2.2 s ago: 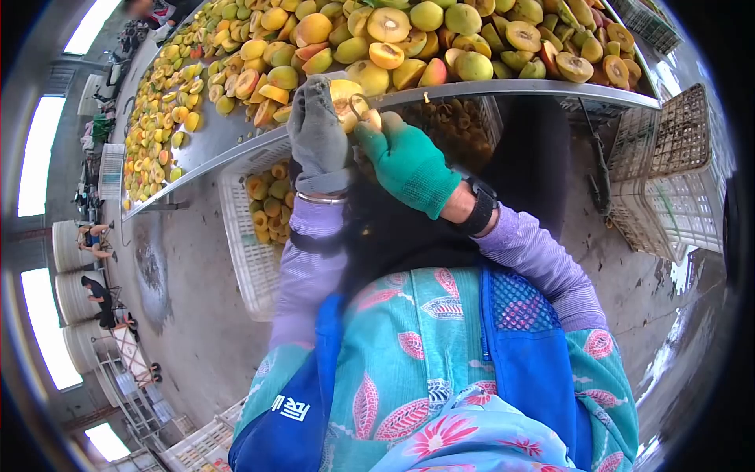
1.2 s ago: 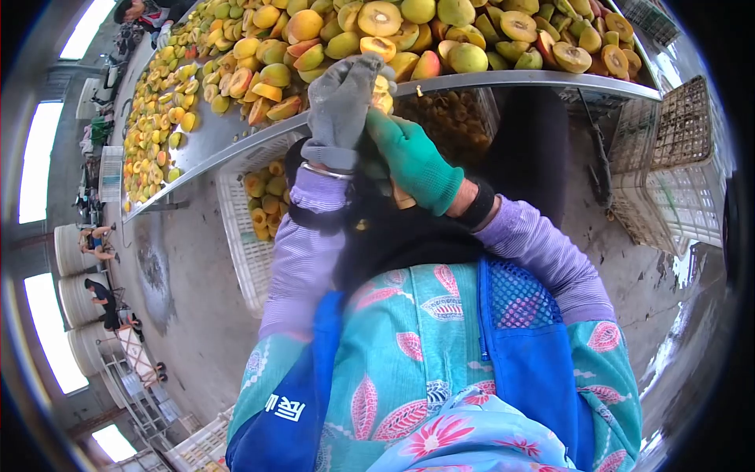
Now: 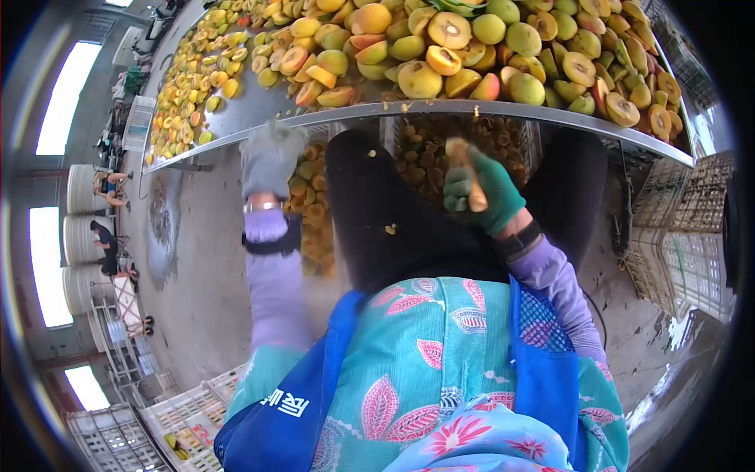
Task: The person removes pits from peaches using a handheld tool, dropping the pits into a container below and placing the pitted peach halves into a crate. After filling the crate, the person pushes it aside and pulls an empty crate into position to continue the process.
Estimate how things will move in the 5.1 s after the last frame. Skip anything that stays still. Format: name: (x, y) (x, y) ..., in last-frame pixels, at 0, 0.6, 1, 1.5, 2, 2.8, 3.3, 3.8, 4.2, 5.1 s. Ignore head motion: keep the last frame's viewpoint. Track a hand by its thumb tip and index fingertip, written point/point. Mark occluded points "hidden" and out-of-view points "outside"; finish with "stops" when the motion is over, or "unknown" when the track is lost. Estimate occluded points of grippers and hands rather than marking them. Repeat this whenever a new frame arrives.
wooden-handled pitting tool: (467, 175) (416, 120) (424, 132) (430, 144) (445, 182) (467, 186) (382, 125) (409, 136) (413, 141) (437, 173)
peach half: (321, 76) (355, 91) (406, 113) (431, 119) (445, 122) (299, 182) hidden hidden hidden hidden
peach half: (309, 93) (309, 93) (309, 93) (309, 93) (309, 93) (309, 93) (357, 107) (394, 120) (405, 125) (452, 107)
left hand: (305, 121)/(295, 114) (363, 98)/(363, 80) (406, 107)/(403, 89) (419, 93)/(434, 98) (440, 98)/(451, 98) (290, 102)/(277, 111) (367, 121)/(347, 70) (381, 102)/(393, 90) (398, 100)/(408, 95) (454, 90)/(467, 83)
right hand: (467, 140)/(453, 155) (404, 127)/(414, 129) (415, 144)/(434, 148) (421, 145)/(421, 159) (429, 140)/(422, 168) (468, 148)/(456, 167) (376, 137)/(397, 139) (395, 148)/(414, 151) (404, 155)/(422, 155) (439, 118)/(424, 150)

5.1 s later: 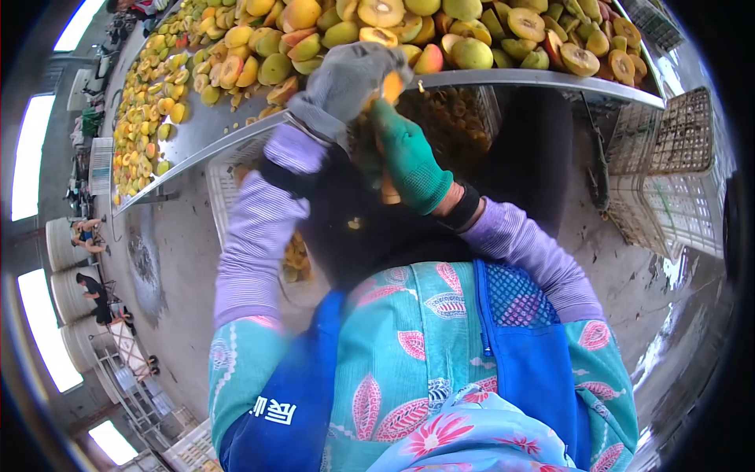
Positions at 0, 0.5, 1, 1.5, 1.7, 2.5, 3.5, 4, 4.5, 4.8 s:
wooden-handled pitting tool: (385, 159) (392, 160) (417, 158) (387, 126) (400, 145) (318, 101) (351, 94) (366, 129) (374, 124) (374, 129)
peach half: (390, 87) (387, 78) (389, 91) (349, 68) (241, 159) hidden hidden hidden hidden hidden
peach half: (283, 91) (283, 91) (283, 91) (283, 91) (283, 91) (286, 92) (340, 78) (353, 72) (362, 66) (352, 87)
left hand: (389, 68)/(402, 58) (389, 80)/(394, 61) (400, 80)/(405, 83) (328, 43)/(355, 47) (221, 142)/(230, 135) (245, 69)/(286, 56) (349, 66)/(353, 52) (348, 36)/(361, 51) (366, 48)/(376, 36) (368, 71)/(378, 67)
right hand: (377, 101)/(367, 138) (373, 91)/(357, 132) (383, 98)/(386, 140) (373, 79)/(368, 115) (387, 106)/(391, 143) (304, 113)/(328, 117) (335, 98)/(343, 107) (343, 84)/(338, 120) (348, 75)/(347, 112) (344, 84)/(344, 118)

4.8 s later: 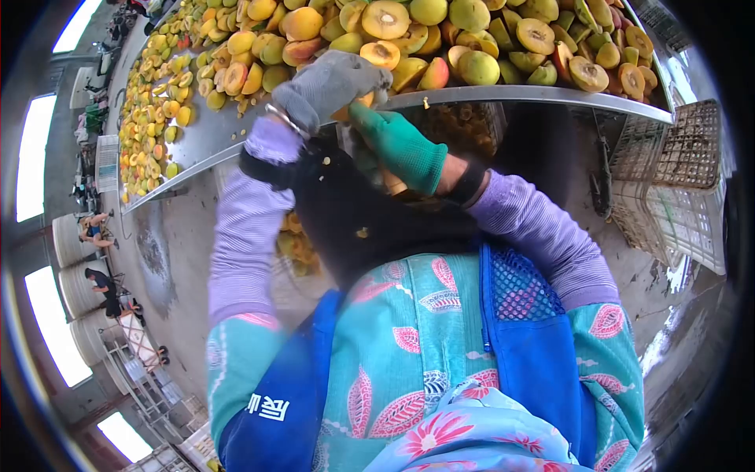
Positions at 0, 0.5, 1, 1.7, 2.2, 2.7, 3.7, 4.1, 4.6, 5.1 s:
wooden-handled pitting tool: (380, 153) (379, 143) (369, 182) (377, 121) (345, 108) (369, 149) (386, 133) (373, 160) (375, 151) (413, 134)
peach half: (357, 104) (379, 82) (328, 123) hidden hidden hidden hidden hidden hidden hidden
peach half: hidden hidden hidden (290, 98) (329, 97) (352, 92) (346, 86) (368, 95) (296, 108) hidden
left hand: (373, 91)/(383, 86) (388, 73)/(396, 60) (288, 97)/(328, 88) (302, 92)/(295, 84) (312, 76)/(331, 69) (345, 79)/(347, 66) (356, 78)/(365, 62) (389, 76)/(387, 80) (275, 87)/(295, 86) (311, 38)/(297, 39)
right hand: (350, 109)/(350, 142) (366, 86)/(356, 119) (345, 135)/(353, 172) (355, 94)/(361, 122) (336, 120)/(355, 123) (343, 114)/(343, 142) (358, 93)/(356, 131) (348, 107)/(345, 146) (362, 97)/(350, 143) (403, 83)/(396, 112)

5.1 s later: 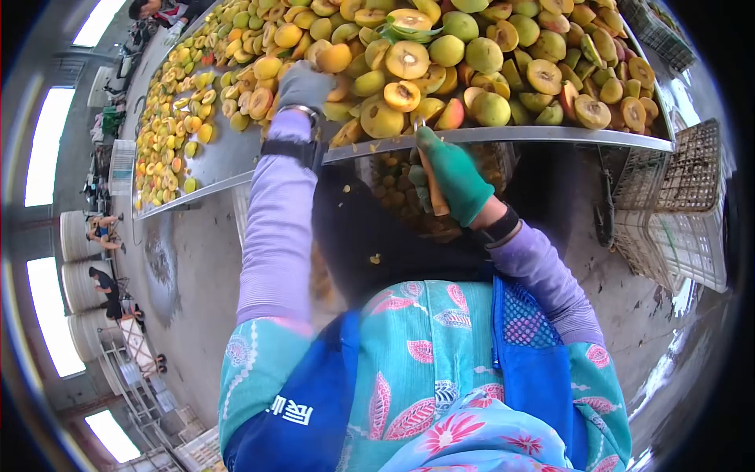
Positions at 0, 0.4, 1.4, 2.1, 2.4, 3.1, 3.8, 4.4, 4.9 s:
wooden-handled pitting tool: (431, 172) (366, 132) (399, 190) (413, 195) (423, 183) (367, 140) (391, 193) (407, 200) (394, 139)
peach half: (332, 87) (348, 121) (392, 126) (283, 183) hidden hidden hidden hidden hidden
peach half: hidden hidden hidden hidden (319, 95) (356, 129) (380, 135) (280, 200) hidden
peach half: (382, 117) (382, 117) (382, 117) (382, 117) (382, 117) (382, 117) (382, 117) (382, 117) (354, 124)
left hand: (337, 72)/(322, 71) (344, 120)/(347, 105) (386, 99)/(399, 99) (266, 159)/(286, 167) (319, 97)/(315, 85) (337, 107)/(351, 101) (388, 119)/(393, 113) (284, 165)/(285, 164) (342, 115)/(361, 106)
right hand: (423, 125)/(416, 151) (358, 141)/(380, 138) (382, 148)/(379, 154) (406, 158)/(409, 186) (413, 141)/(409, 163) (361, 155)/(382, 151) (372, 143)/(364, 172) (394, 169)/(392, 192) (386, 138)/(392, 152)

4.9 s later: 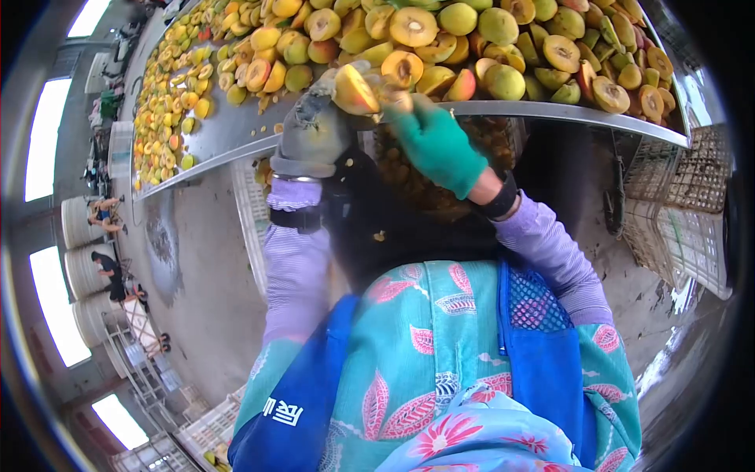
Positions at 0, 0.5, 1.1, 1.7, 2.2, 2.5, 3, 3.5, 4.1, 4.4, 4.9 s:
wooden-handled pitting tool: (400, 109) (385, 117) (401, 163) (416, 159) (414, 172) (391, 173) (387, 176) (430, 149) (392, 121) (397, 123) (412, 159)
peach half: (355, 91) (365, 110) (398, 99) (404, 93) (391, 115) (367, 110) (273, 145) hidden hidden hidden hidden
peach half: (329, 86) (329, 86) (329, 86) (329, 86) (329, 86) (329, 86) (329, 86) (321, 85) (371, 111) (377, 116) (388, 109)
left hand: (343, 82)/(363, 74) (357, 95)/(360, 83) (398, 68)/(399, 67) (383, 58)/(395, 62) (406, 78)/(414, 93) (367, 75)/(381, 87) (278, 129)/(285, 121) (324, 89)/(322, 75) (369, 108)/(362, 83) (369, 105)/(365, 85) (382, 97)/(371, 80)
right hand: (391, 107)/(398, 122) (374, 130)/(396, 132) (382, 109)/(372, 140) (389, 113)/(386, 137) (388, 116)/(383, 154) (362, 124)/(363, 159) (364, 127)/(365, 167) (413, 106)/(409, 133) (382, 127)/(390, 137) (386, 127)/(397, 138) (387, 124)/(387, 147)

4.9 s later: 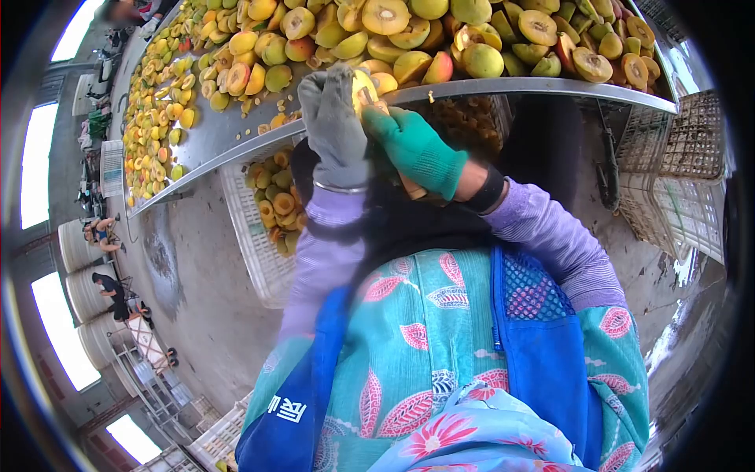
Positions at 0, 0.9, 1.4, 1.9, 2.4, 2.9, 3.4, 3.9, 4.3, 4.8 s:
wooden-handled pitting tool: (393, 144) (408, 150) (411, 147) (418, 146) (403, 140) (421, 117) (409, 79) (400, 93) (388, 74) (385, 116)
peach half: (362, 94) (382, 86) (386, 85) (388, 89) (375, 65) (380, 64) (374, 77) (362, 74) (355, 74) (354, 66)
left hand: (357, 85)/(345, 70) (380, 64)/(386, 65) (382, 74)/(389, 61) (392, 64)/(399, 71) (373, 48)/(376, 42) (384, 62)/(388, 44) (376, 78)/(374, 45) (341, 64)/(357, 43) (353, 61)/(352, 43) (336, 45)/(348, 43)
right hand: (364, 111)/(367, 134) (370, 110)/(374, 139) (371, 109)/(377, 140) (374, 102)/(378, 133) (361, 87)/(368, 127) (388, 73)/(388, 104) (397, 85)/(407, 95) (379, 83)/(383, 108) (373, 85)/(396, 94) (349, 87)/(364, 106)

